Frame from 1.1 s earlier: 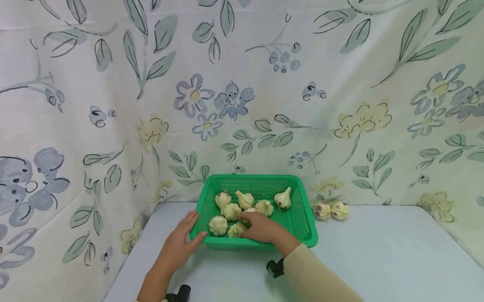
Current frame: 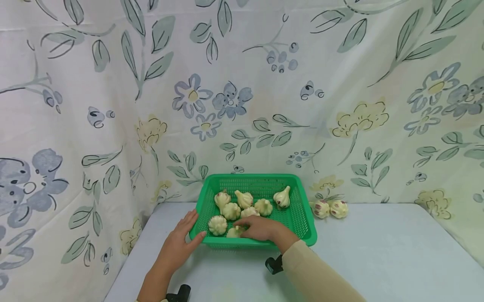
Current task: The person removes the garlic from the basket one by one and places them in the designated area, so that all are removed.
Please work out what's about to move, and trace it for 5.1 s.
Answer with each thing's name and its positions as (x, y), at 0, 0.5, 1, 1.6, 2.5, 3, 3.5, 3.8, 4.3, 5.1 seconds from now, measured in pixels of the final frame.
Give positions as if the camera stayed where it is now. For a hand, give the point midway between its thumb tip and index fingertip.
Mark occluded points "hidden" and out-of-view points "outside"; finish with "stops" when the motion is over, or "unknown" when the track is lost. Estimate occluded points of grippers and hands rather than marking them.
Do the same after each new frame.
garlic bulb: (235, 232) (235, 232) (238, 232) (241, 231) (242, 231) (242, 231) (243, 226) (243, 224) (242, 221) (242, 211)
right hand: (235, 233) (235, 235) (237, 235) (236, 236) (239, 234) (240, 233) (240, 227) (239, 223) (237, 220) (238, 210)

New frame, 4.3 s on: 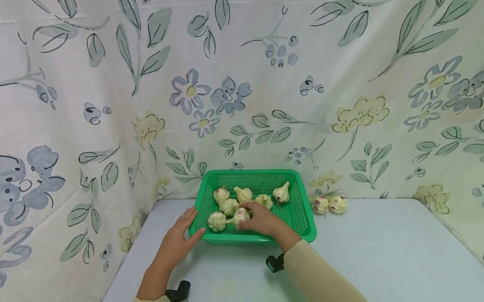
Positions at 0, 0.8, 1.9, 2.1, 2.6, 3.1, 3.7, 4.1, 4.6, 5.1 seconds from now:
garlic bulb: (241, 218) (241, 208) (319, 177) (339, 177) (361, 197) (364, 206) (360, 210) (358, 210) (359, 208) (358, 206)
right hand: (237, 216) (237, 207) (319, 175) (341, 175) (364, 194) (366, 203) (361, 206) stops

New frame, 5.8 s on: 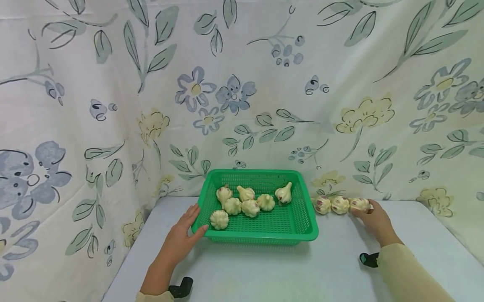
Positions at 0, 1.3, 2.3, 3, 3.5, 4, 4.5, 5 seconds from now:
right hand: (364, 205) (364, 205) (369, 201) (312, 175) (260, 186) (221, 200) (213, 209) (212, 218)

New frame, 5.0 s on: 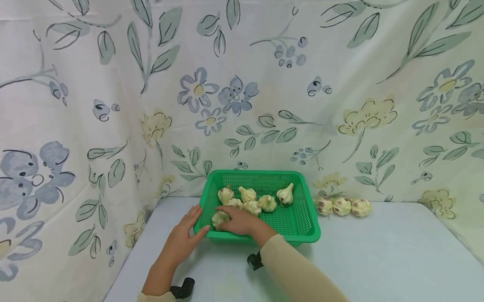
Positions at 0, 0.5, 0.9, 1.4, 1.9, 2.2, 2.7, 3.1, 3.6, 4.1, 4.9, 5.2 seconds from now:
garlic bulb: (220, 220) (220, 222) (223, 222) (225, 223) (226, 223) (226, 222) (226, 221) (225, 220) (225, 216) (225, 214) (225, 211) (226, 210)
right hand: (214, 218) (214, 224) (215, 226) (215, 229) (220, 229) (221, 229) (220, 226) (219, 224) (219, 222) (218, 216) (216, 207) (218, 211)

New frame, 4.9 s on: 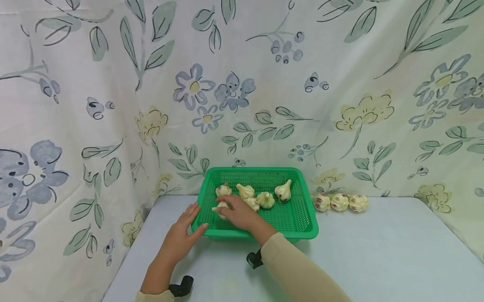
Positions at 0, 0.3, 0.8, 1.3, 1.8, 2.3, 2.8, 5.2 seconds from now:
garlic bulb: (223, 209) (224, 207) (224, 206) (224, 204) (223, 200) (230, 197) (274, 192) hidden
right hand: (214, 205) (215, 209) (221, 210) (219, 205) (218, 199) (225, 197) (270, 191) unknown

